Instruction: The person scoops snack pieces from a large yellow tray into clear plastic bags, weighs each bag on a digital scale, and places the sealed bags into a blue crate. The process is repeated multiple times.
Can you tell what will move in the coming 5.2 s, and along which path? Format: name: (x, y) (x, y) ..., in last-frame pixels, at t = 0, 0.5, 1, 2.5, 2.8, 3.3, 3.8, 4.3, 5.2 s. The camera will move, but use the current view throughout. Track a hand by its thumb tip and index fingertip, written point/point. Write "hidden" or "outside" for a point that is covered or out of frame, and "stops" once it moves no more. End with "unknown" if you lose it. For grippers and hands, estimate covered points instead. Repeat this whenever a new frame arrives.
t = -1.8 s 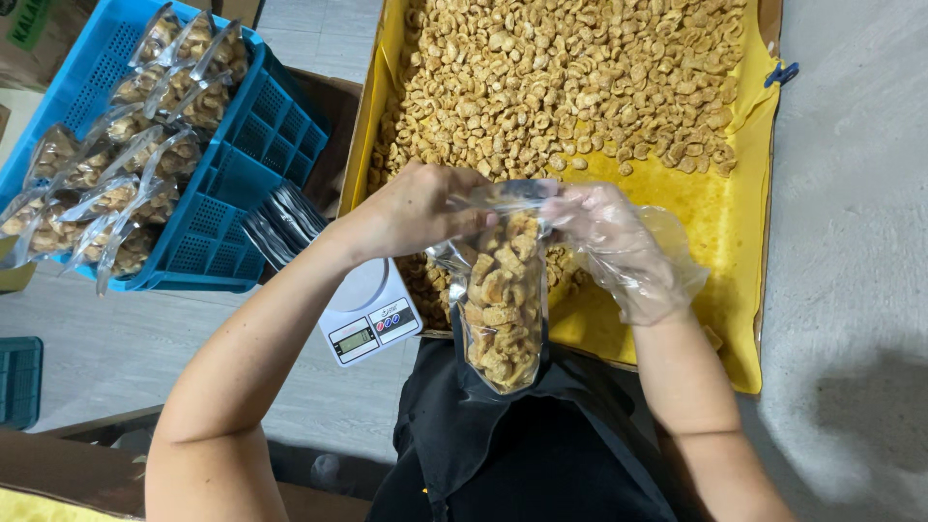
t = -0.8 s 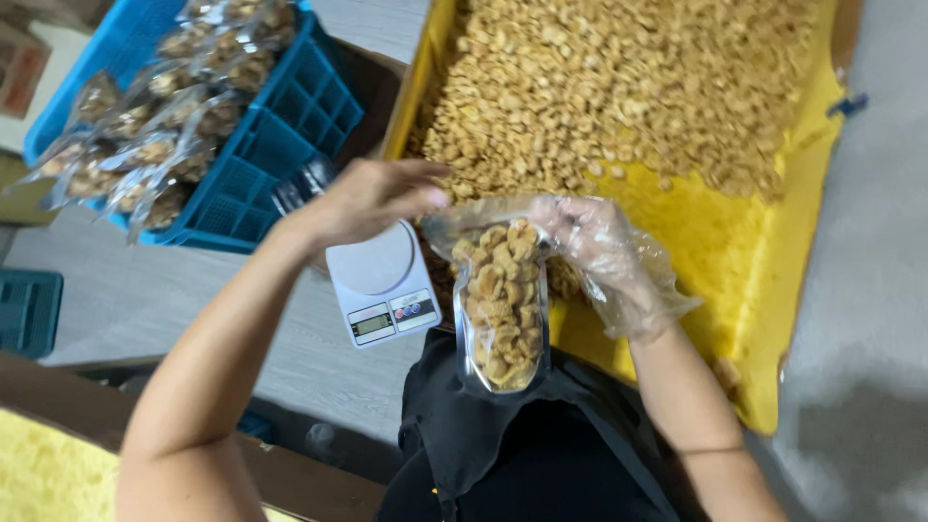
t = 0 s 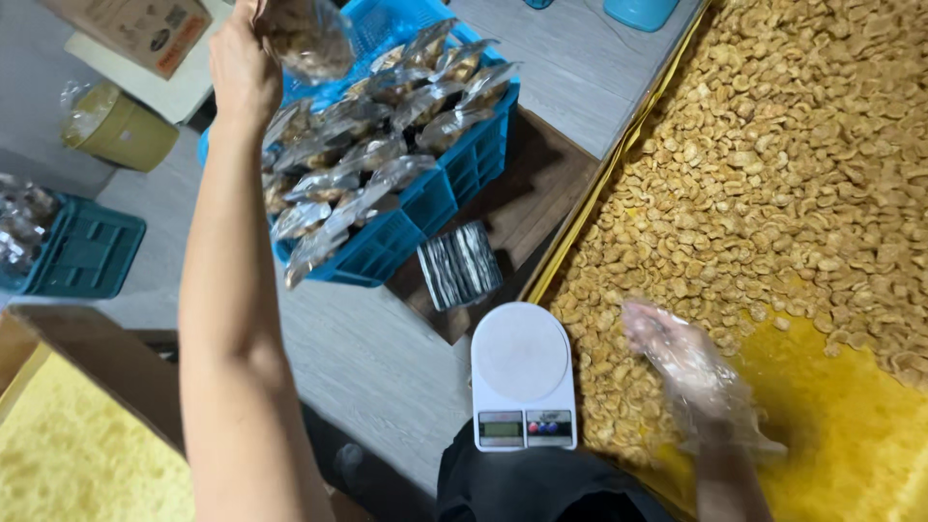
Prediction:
clear pouch filled with snacks: (306, 38) (348, 117) hidden hidden hidden hidden hidden hidden hidden
handful of golden snack pieces: hidden hidden hidden (774, 413) (604, 353) (259, 258) (106, 124) (135, 70) (279, 161)
single small snack piece: hidden hidden hidden hidden hidden hidden (37, 176) (181, 173) (262, 171)
left hand: (261, 21)/outside (330, 104)/(328, 76) (618, 246)/(585, 254) (674, 363)/(677, 348) (499, 341)/(505, 323) (129, 295)/(150, 277) outside outside (258, 177)/(254, 164)
right hand: (644, 330)/(633, 309) (689, 366)/(667, 330) (664, 387)/(667, 373) (818, 417)/(792, 399) (646, 339)/(614, 336) (278, 222)/(252, 223) (116, 89)/(79, 96) (138, 44)/(127, 53) (286, 147)/(278, 149)

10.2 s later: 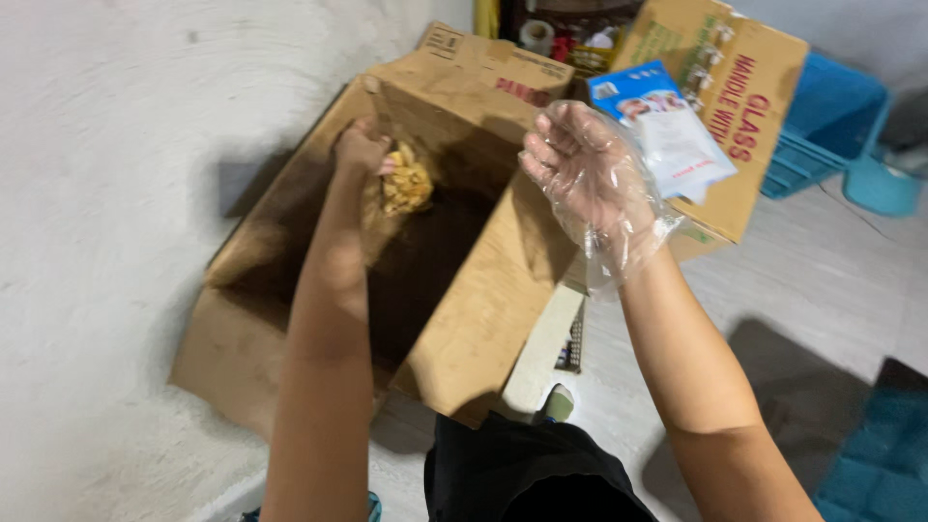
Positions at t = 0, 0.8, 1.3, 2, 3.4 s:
left hand: (386, 139)/(375, 122) outside outside outside outside
right hand: (582, 110)/(567, 113) outside outside outside outside

